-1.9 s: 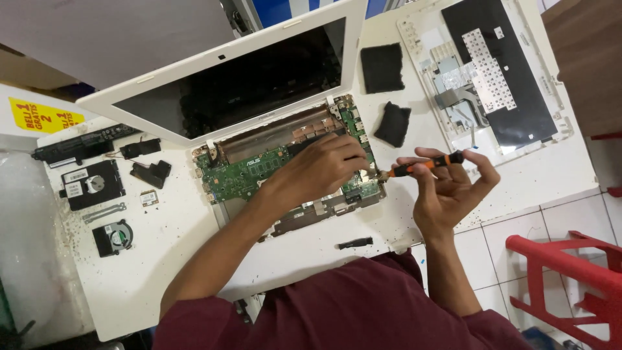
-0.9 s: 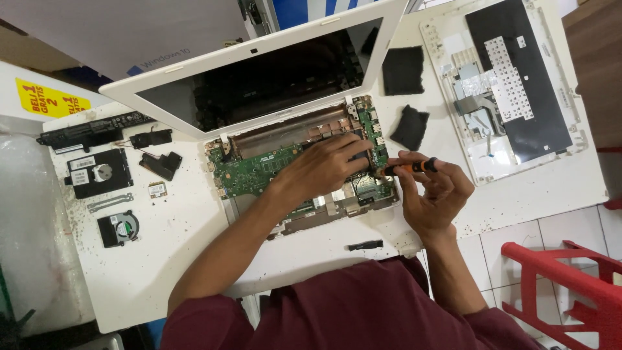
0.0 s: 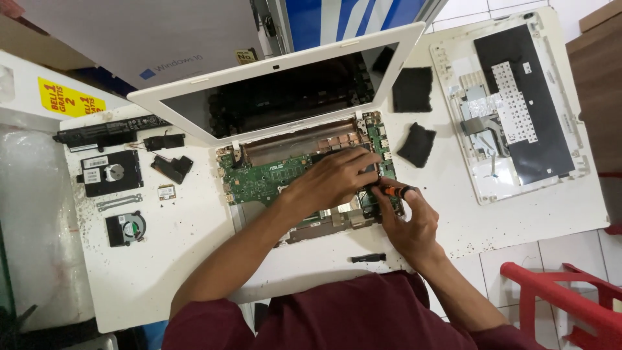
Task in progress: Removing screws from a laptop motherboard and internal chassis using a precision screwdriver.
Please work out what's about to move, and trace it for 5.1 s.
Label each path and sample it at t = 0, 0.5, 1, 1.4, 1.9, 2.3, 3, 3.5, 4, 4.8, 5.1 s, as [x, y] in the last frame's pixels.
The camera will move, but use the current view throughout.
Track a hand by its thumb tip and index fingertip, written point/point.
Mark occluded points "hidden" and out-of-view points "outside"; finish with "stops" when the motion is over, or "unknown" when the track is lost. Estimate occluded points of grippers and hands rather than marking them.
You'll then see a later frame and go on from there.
orange and black precision screwdriver: [394, 192] [396, 188] [388, 192] [389, 190] [384, 195] [390, 194] [385, 197] [390, 196] [369, 201] [159, 236] [160, 230]
left hand: [355, 177]/[374, 177] [354, 177]/[372, 178] [363, 182]/[387, 164] [383, 204]/[394, 192] [383, 208]/[389, 194] [382, 217]/[394, 199] [388, 218]/[391, 199] [385, 218]/[391, 196] [159, 218]/[155, 213] [133, 222]/[132, 218] [121, 224]/[115, 220]
right hand: [377, 194]/[411, 188] [385, 194]/[410, 181] [367, 195]/[391, 180] [380, 192]/[396, 184] [374, 198]/[384, 189] [386, 196]/[396, 192] [378, 200]/[394, 194] [387, 203]/[402, 199] [360, 198]/[382, 201] [157, 235]/[147, 220] [156, 225]/[150, 214]

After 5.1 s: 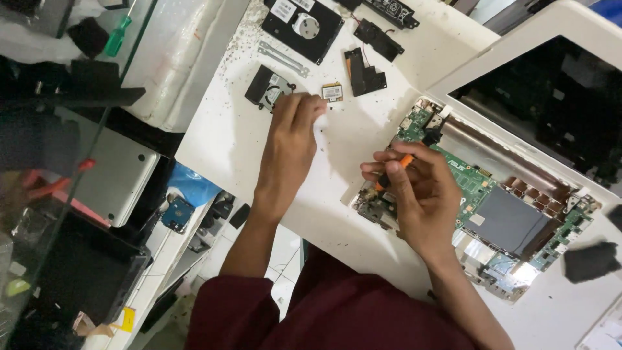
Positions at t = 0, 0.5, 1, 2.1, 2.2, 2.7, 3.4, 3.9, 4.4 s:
orange and black precision screwdriver: [391, 174] [591, 277] outside outside outside outside [504, 238] [494, 230] [507, 231]
tiny black screw: hidden [525, 262] [601, 328] hidden hidden hidden hidden hidden hidden
left hand: [318, 111]/[324, 107] [517, 259]/[500, 221] [592, 324]/[573, 278] [603, 314]/outside [609, 316]/outside outside [396, 180]/[408, 174] [329, 120]/[329, 109] [325, 121]/[332, 114]
right hand: [392, 167]/[393, 148] [548, 270]/[600, 272] [605, 334]/outside [600, 329]/[604, 329] [606, 334]/[606, 331] outside [467, 255]/[461, 237] [464, 241]/[453, 230] [478, 240]/[462, 226]

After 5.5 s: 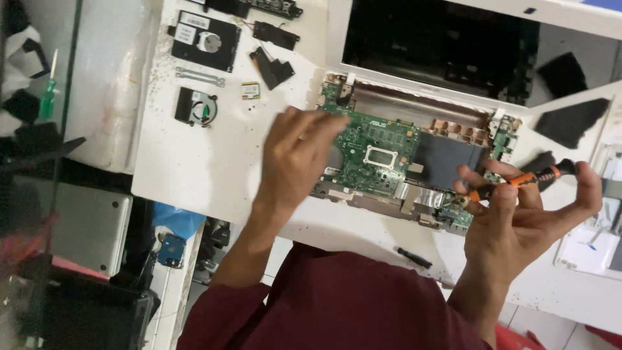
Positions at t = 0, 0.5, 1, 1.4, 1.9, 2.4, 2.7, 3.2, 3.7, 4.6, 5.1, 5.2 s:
orange and black precision screwdriver: [515, 182] [587, 239] [594, 235] [583, 226] [576, 222] [561, 222] [541, 223] [522, 221] [517, 221] [561, 232] [567, 235] [570, 237]
left hand: [340, 125]/[343, 116] [466, 209]/[476, 202] [460, 185]/[483, 193] [470, 184]/[491, 186] [472, 179]/[490, 193] [478, 183]/[480, 194] [476, 185]/[478, 193] [490, 199]/[520, 197] [529, 224]/[548, 216] [538, 242]/[540, 230] [540, 236]/[541, 226] [542, 243]/[544, 228]
right hand: [511, 178]/[575, 168] [563, 223]/outside [557, 217]/outside [551, 208]/outside [540, 203]/outside [523, 206]/[614, 238] [504, 209]/[588, 239] [495, 214]/[549, 232] [495, 222]/[539, 216] [554, 232]/[565, 231] [584, 241]/[575, 226] [573, 239]/[570, 227]

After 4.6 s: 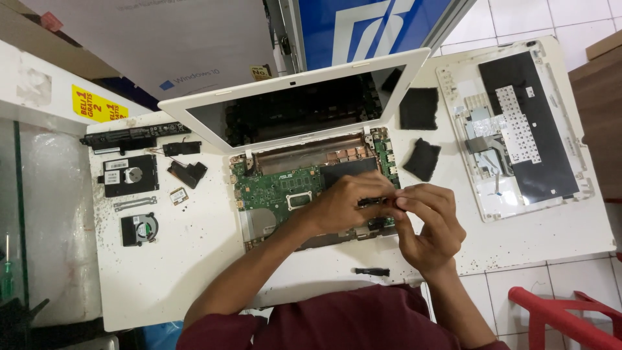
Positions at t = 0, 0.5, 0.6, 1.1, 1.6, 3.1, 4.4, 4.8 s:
right hand: [393, 204]/[399, 201] [411, 202]/[406, 193] [402, 204]/[402, 196] [416, 209]/[390, 198] [395, 204]/[406, 195] [396, 201]/[407, 189] [397, 203]/[402, 198] [398, 203]/[401, 195]

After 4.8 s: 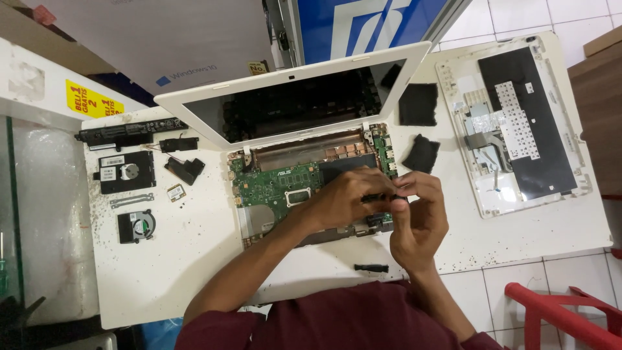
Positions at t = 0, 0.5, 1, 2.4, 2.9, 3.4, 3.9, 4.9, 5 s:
right hand: [398, 200]/[401, 192] [406, 203]/[397, 182] [405, 198]/[392, 193] [412, 205]/[389, 186] [408, 202]/[392, 192] [393, 201]/[402, 187] [417, 202]/[386, 192] [411, 205]/[389, 189] [392, 200]/[399, 192]

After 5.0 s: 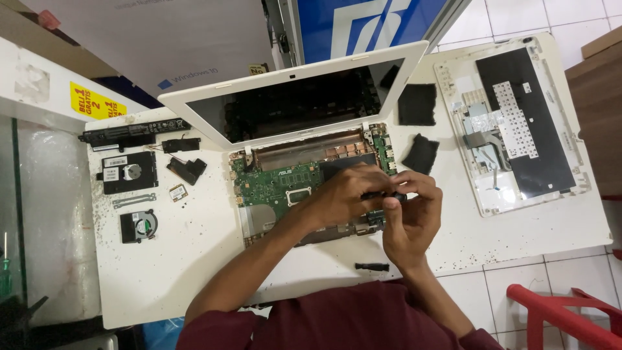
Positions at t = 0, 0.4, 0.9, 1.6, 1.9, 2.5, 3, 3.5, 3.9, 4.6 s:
orange and black precision screwdriver: [396, 196] [396, 196] [393, 195] [393, 196] [400, 196] [425, 189] [445, 183] [467, 188] [480, 192] [502, 198]
left hand: [395, 207]/[399, 198] [395, 207]/[399, 198] [397, 209]/[397, 200] [393, 209]/[394, 200] [382, 204]/[384, 192] [376, 191]/[376, 189] [394, 202]/[394, 188] [401, 201]/[402, 193] [413, 206]/[413, 196] [425, 196]/[426, 188]
right hand: [392, 195]/[398, 188] [406, 198]/[398, 190] [399, 202]/[397, 180] [393, 197]/[391, 185] [418, 200]/[404, 187] [419, 188]/[463, 176] [455, 176]/[490, 170] [478, 181]/[511, 180] [490, 185]/[527, 187] [511, 192]/[549, 199]

